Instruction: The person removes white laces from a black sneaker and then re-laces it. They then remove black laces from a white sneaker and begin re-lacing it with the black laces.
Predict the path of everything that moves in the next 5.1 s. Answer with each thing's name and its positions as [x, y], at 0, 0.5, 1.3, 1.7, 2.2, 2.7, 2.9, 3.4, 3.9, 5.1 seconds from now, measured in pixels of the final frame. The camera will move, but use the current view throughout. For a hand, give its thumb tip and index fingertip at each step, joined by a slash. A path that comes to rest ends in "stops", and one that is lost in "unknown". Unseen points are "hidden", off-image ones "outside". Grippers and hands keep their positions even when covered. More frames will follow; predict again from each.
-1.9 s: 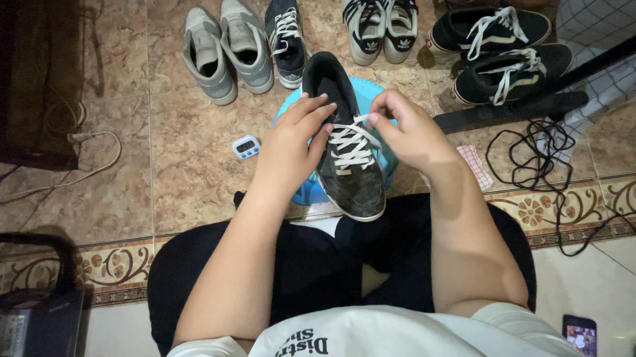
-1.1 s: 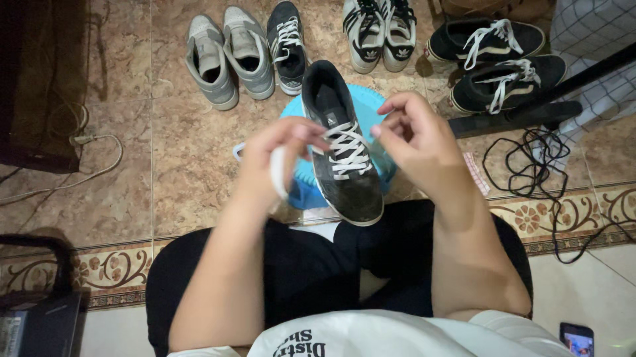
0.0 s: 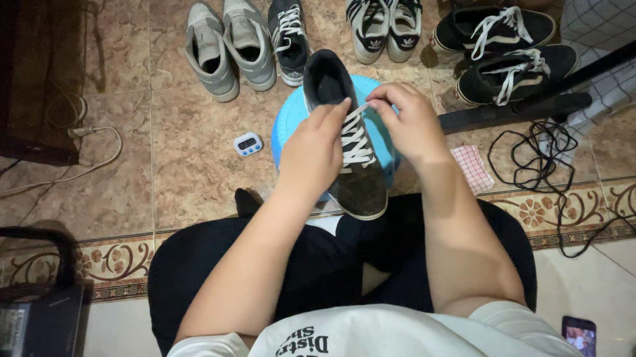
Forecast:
black sneaker with white stripes: [346, 137] [334, 135] [333, 144] [332, 145] [331, 143] [330, 143] [330, 142] [331, 142] [332, 142] [327, 145]
white shoelace: [355, 137] [339, 134] [338, 142] [334, 148] [335, 145] [335, 143] [335, 142] [334, 142] [337, 144] [329, 146]
left hand: [337, 132]/[349, 100] [317, 113]/[322, 97] [321, 131]/[324, 125] [321, 128]/[321, 127] [318, 129]/[320, 125] [319, 128]/[321, 126] [322, 127]/[326, 122] [321, 128]/[323, 124] [323, 130]/[322, 125] [326, 123]/[323, 116]
right hand: [372, 104]/[373, 97] [446, 91]/[445, 82] [489, 64]/[485, 61] [410, 88]/[407, 79] [353, 137]/[356, 129] [364, 114]/[366, 110] [356, 100]/[359, 96] [359, 101]/[358, 100] [378, 124]/[375, 130] [474, 102]/[474, 97]

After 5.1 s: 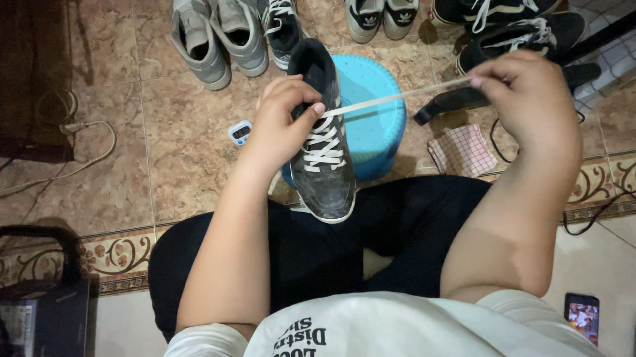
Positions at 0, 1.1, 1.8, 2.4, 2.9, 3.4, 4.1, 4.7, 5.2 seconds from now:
white shoelace: [325, 134] [330, 135] [331, 136] [332, 136] [331, 136] [330, 136] [312, 129] stops
left hand: [320, 109]/[316, 102] [324, 108]/[322, 96] [327, 108]/[327, 94] [327, 108]/[325, 95] [327, 110]/[325, 95] [321, 103]/[322, 94] [253, 78]/[249, 77] [127, 66]/[124, 67] [284, 103]/[277, 90]
right hand: [475, 80]/[475, 75] [365, 87]/[361, 67] [345, 109]/[346, 100] [344, 104]/[345, 97] [345, 103]/[347, 95] [361, 98]/[332, 84] [364, 99]/[330, 87] [358, 99]/[329, 86] [438, 42]/[414, 70]

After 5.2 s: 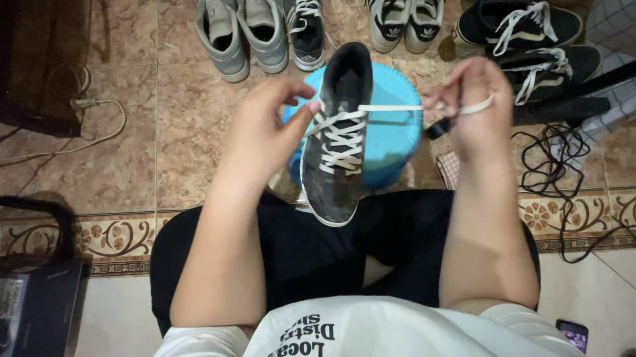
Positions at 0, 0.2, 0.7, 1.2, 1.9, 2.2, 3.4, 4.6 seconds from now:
white shoelace: [342, 134] [357, 136] [347, 132] [326, 131] [325, 136] [334, 135] stops
left hand: [319, 105]/[313, 92] [340, 138]/[319, 122] [227, 130]/[239, 111] [118, 104]/[127, 90] [295, 120]/[299, 109] [315, 111]/[315, 103] [315, 101]/[313, 95] [324, 102]/[319, 97]
right hand: [473, 63]/[445, 87] [450, 77]/[436, 88] [420, 85]/[421, 69] [330, 133]/[339, 81] [333, 136]/[334, 90] [333, 134]/[334, 90] [333, 135]/[333, 94] [341, 112]/[341, 99]

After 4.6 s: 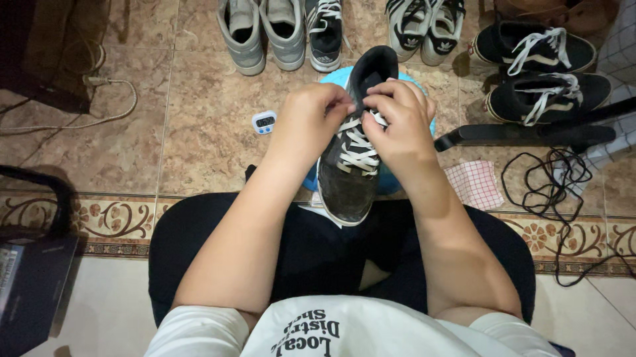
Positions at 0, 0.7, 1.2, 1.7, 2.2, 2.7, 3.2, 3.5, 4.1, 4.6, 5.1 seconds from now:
black sneaker with white stripes: [355, 137] [354, 136] [354, 136] [355, 137] [355, 137] [354, 137] [359, 138] [361, 138] [369, 141] stops
white shoelace: [358, 142] [356, 141] [356, 141] [355, 140] [356, 143] [358, 145] [364, 137] [364, 134] [370, 136] [379, 143] [387, 137]
left hand: [351, 107]/[347, 101] [350, 104]/[344, 101] [345, 103]/[345, 100] [336, 105]/[334, 101] [346, 111]/[344, 105] [345, 110]/[364, 86] [343, 113]/[369, 99] [343, 113]/[367, 100] [350, 111]/[368, 100] [372, 123]/[374, 113] [395, 150]/[414, 129]
right hand: [365, 118]/[366, 105] [359, 117]/[363, 109] [359, 118]/[362, 107] [361, 118]/[364, 108] [361, 116]/[365, 106] [364, 113]/[369, 106] [391, 101]/[395, 99] [453, 86]/[457, 85] [559, 75]/[562, 74] [448, 152]/[434, 139] [408, 126]/[408, 119]

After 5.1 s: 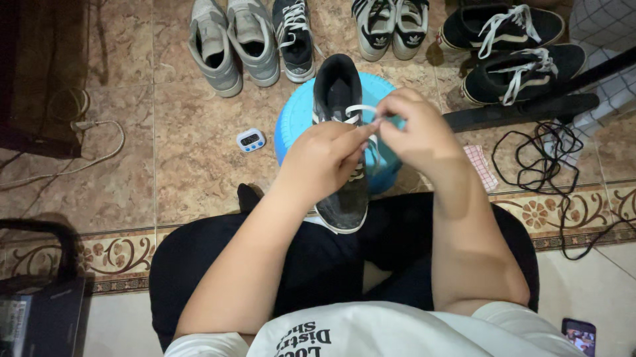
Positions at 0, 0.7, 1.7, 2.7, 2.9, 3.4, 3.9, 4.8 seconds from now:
black sneaker with white stripes: [341, 145] [341, 145] [346, 142] [349, 142] stops
white shoelace: [358, 137] [343, 141] [346, 148] [352, 147] [353, 147] [354, 147] stops
left hand: [365, 149]/[378, 126] [268, 98]/[263, 99] [345, 118]/[339, 107] [350, 123]/[350, 106] [352, 122]/[352, 107] [357, 120]/[358, 107] [358, 121]/[360, 106] [352, 112]/[354, 103]
right hand: [379, 123]/[378, 115] [358, 140]/[371, 132] [460, 64]/[442, 65] [377, 112]/[379, 107] [375, 111]/[381, 104] [371, 111]/[377, 107] [369, 110]/[373, 107] [372, 103]/[376, 99]

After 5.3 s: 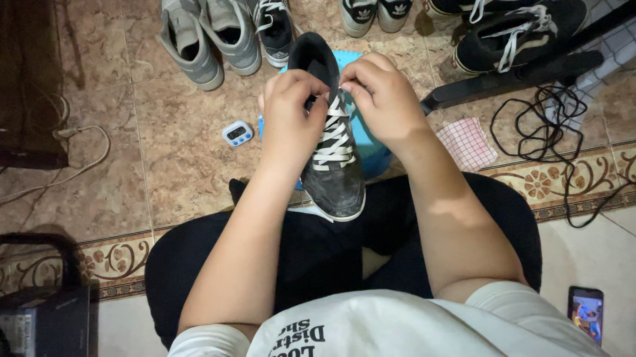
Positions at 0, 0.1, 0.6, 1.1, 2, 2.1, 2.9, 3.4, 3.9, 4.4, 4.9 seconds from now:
black sneaker with white stripes: [327, 129] [326, 130] [346, 127] [352, 135] [352, 134] [353, 135] [332, 143] [331, 143] [328, 144] stops
white shoelace: [334, 132] [333, 132] [370, 133] [370, 126] [365, 121] [366, 121] [339, 146] [338, 147] [327, 139] [321, 140] [321, 139]
left hand: [323, 101]/[323, 94] [323, 100]/[323, 93] [364, 123]/[363, 104] [377, 140]/[380, 116] [374, 143]/[377, 115] [374, 142]/[377, 116] [323, 114]/[322, 106] [323, 109]/[322, 102] [266, 92]/[261, 89] [234, 86]/[230, 86] [242, 86]/[235, 86]
right hand: [344, 87]/[346, 80] [343, 88]/[345, 83] [370, 85]/[371, 85] [384, 102]/[378, 103] [381, 101]/[376, 99] [381, 101]/[376, 99] [342, 106]/[345, 101] [355, 100]/[331, 94] [365, 99]/[334, 94] [350, 103]/[331, 96] [342, 119]/[328, 98]

